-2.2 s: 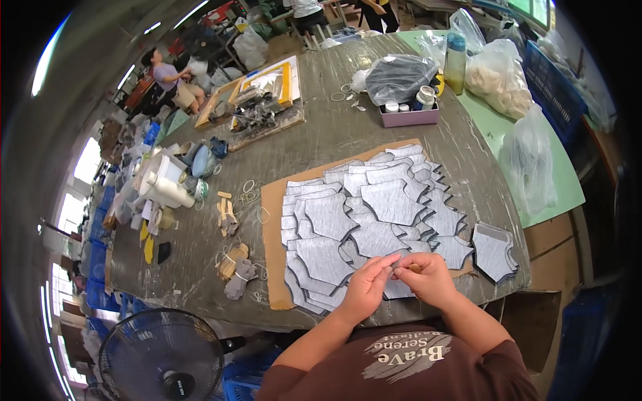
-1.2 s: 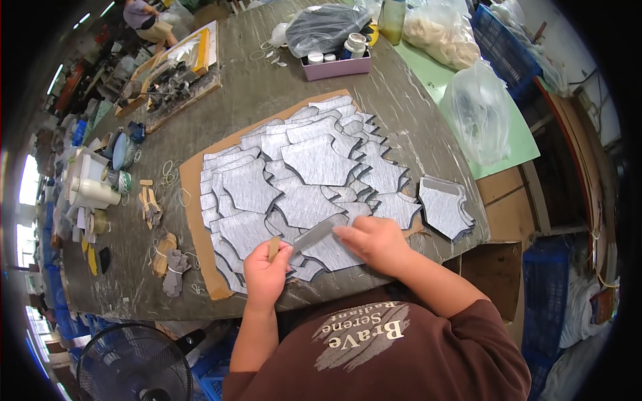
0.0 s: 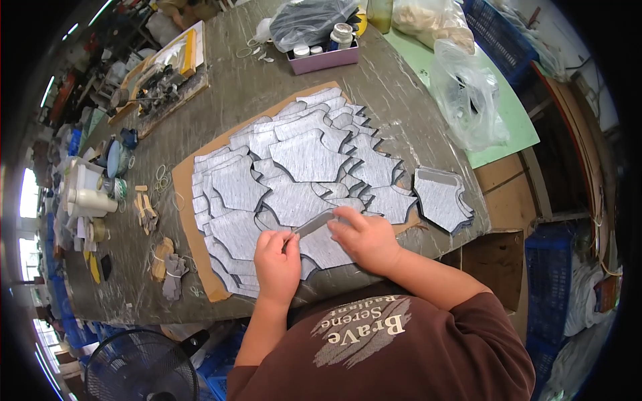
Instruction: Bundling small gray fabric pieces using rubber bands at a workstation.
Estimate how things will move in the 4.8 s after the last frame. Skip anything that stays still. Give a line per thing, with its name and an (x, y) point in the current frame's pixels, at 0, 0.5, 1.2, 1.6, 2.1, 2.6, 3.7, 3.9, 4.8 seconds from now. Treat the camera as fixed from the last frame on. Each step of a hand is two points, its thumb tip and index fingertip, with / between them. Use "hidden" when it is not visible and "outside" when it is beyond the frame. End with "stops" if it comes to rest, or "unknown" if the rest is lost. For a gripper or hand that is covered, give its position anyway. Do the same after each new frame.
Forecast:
gray fabric panel: (326, 247) (423, 207) (440, 199) (440, 199) (440, 199) (440, 199) (440, 199) (440, 199) hidden
gray fabric panel: (236, 232) (247, 236) (320, 263) (320, 263) (320, 263) (320, 263) (310, 262) (311, 261) (436, 194)
small gray strip: (314, 224) (418, 182) (429, 177) (429, 177) (429, 177) (429, 177) (429, 177) (429, 177) hidden
small gray strip: hidden hidden (299, 233) (304, 241) (311, 252) (292, 235) (309, 239) (308, 238) (437, 174)
tan backing paper scraps: hidden hidden hidden hidden (316, 235) (506, 218) hidden hidden hidden
left hand: (295, 239)/(291, 237) (227, 230)/(218, 215) (290, 239)/(287, 219) (302, 251)/(298, 215) (311, 253)/(303, 221) (266, 249)/(262, 244) (286, 248)/(285, 248) (287, 248)/(285, 248) outside
right hand: (341, 240)/(335, 224) (438, 179)/(435, 176) (311, 240)/(309, 234) (312, 249)/(314, 246) (311, 239)/(314, 245) (519, 212)/(520, 214) (334, 278)/(318, 256) (331, 274)/(320, 250) (444, 188)/(449, 167)

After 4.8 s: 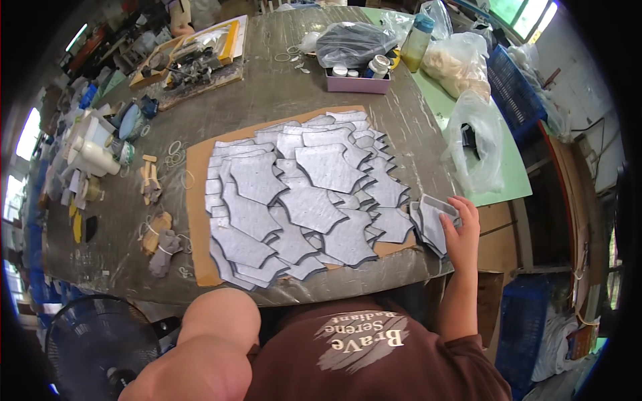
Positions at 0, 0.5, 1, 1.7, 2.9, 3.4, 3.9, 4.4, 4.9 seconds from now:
stack of gray fabric panels: (329, 168) (329, 168) (337, 163) (339, 161) (343, 218) stops
rubber-banded bundle of gray and tan strips: (164, 254) (164, 254) (164, 254) (164, 254) (184, 245) (234, 252) (244, 250) (244, 251) (262, 252)
right hand: (443, 219)/(451, 201) (357, 179)/(364, 153) (337, 163)/(353, 141) (349, 159)/(350, 143) (285, 264)/(279, 247) (246, 245)/(247, 222) (254, 251)/(262, 231) (253, 257)/(259, 240) (268, 233)/(276, 241)

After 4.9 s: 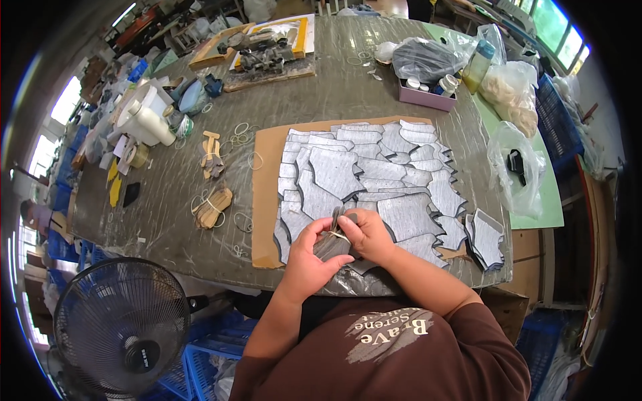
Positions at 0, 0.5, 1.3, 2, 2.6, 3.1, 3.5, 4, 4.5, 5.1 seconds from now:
rubber-banded bundle of gray and tan strips: (334, 239) (354, 229) (343, 223) (346, 221) (331, 207) (321, 213) (225, 205) (238, 218) stops
loose bunch of gray and tan strips: hidden hidden hidden hidden hidden (341, 223) (332, 224) (306, 216) (315, 243) (326, 264)
left hand: (346, 260)/(329, 221) (357, 255)/(347, 232) (338, 232)/(335, 213) (335, 227)/(338, 212) (323, 214)/(325, 193) (329, 218)/(307, 195) (228, 212)/(210, 204) (315, 220)/(326, 210) (317, 246)/(326, 232) (312, 277)/(312, 243)
right hand: (337, 222)/(341, 232) (360, 207)/(367, 216) (346, 229)/(361, 211) (344, 230)/(357, 219) (333, 240)/(339, 213) (342, 236)/(340, 221) (339, 238)/(333, 236) (329, 248)/(327, 214) (330, 239)/(332, 232) (331, 256)/(329, 253)

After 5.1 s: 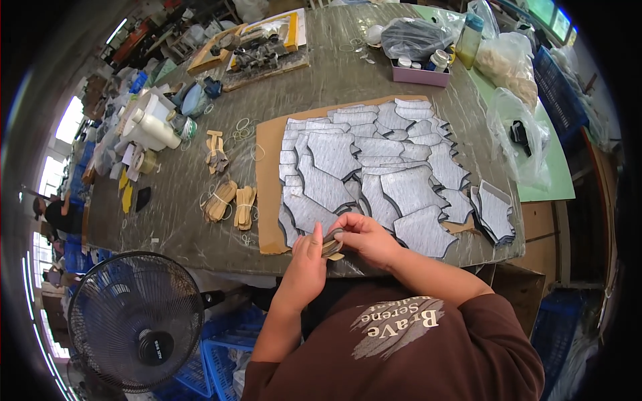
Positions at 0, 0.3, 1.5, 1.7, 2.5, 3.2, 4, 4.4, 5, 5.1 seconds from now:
gray fabric panel: (424, 232) (424, 232) (424, 232) (424, 232) (424, 232) (424, 232) (408, 238) (414, 248) stops
small gray strip: hidden hidden hidden hidden hidden (408, 252) (379, 226) (414, 232) (404, 239) (407, 241)
loose bunch of gray and tan strips: (331, 246) (338, 258) (329, 264) (331, 246) (397, 244) (378, 231) (342, 237) (378, 236) (371, 244) (372, 245)
left hand: (319, 260)/(317, 225) (336, 267)/(337, 257) (304, 267)/(294, 247) (313, 256)/(313, 237) (400, 253)/(400, 229) (391, 234)/(391, 218) (360, 239)/(358, 237) (392, 242)/(393, 242) (386, 240)/(383, 242) (387, 242)/(384, 244)
right hand: (335, 236)/(333, 234) (344, 274)/(338, 250) (347, 270)/(335, 249) (345, 261)/(335, 237) (415, 246)/(413, 241) (414, 240)/(413, 243) (419, 250)/(423, 231) (420, 258)/(426, 236) (423, 252)/(431, 240) (424, 253)/(430, 241)

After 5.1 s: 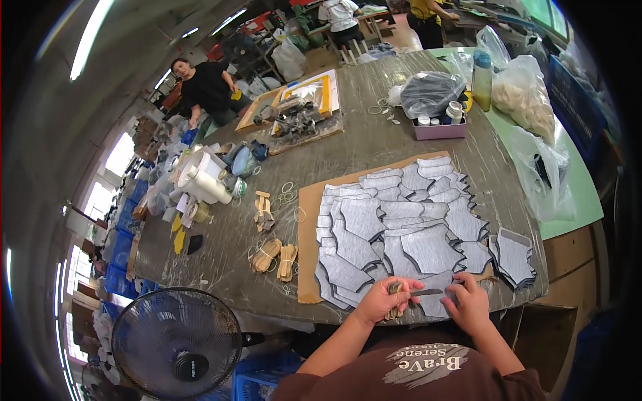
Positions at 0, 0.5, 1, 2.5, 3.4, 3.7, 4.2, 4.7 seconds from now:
gray fabric panel: (435, 298) (433, 295) (433, 295) (427, 289) (436, 296) (433, 296) (430, 294) (497, 255)
small gray strip: (426, 292) (420, 293) (423, 286) (390, 267) (426, 283) (424, 283) (425, 279) (500, 232)
loose bunch of gray and tan strips: (394, 297) (392, 297) (391, 295) (359, 290) (390, 286) (391, 287) (400, 285) (340, 293)
left hand: (408, 293)/(405, 295) (405, 296)/(403, 294) (404, 292)/(409, 288) (372, 281)/(371, 278) (403, 288)/(402, 289) (404, 288)/(402, 288) (403, 286)/(401, 282) (349, 292)/(344, 287)
right hand: (444, 302)/(450, 291) (446, 301)/(451, 292) (447, 298)/(451, 290) (438, 302)/(441, 293) (438, 305)/(441, 294) (438, 305)/(441, 295) (439, 301)/(443, 287) (513, 241)/(512, 236)

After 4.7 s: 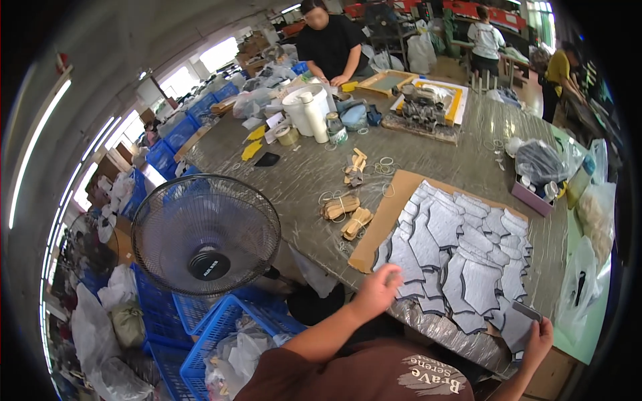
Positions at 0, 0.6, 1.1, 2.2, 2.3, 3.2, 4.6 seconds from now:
left hand: (399, 281)/(398, 275) (366, 258)/(364, 256) (369, 250)/(366, 250) (328, 343)/(325, 344) stops
right hand: (532, 324)/(533, 320) (493, 233)/(489, 221) (447, 249)/(438, 237) (355, 285)/(353, 278) (358, 284)/(358, 279) (351, 286)/(355, 279) (348, 305)/(348, 299)

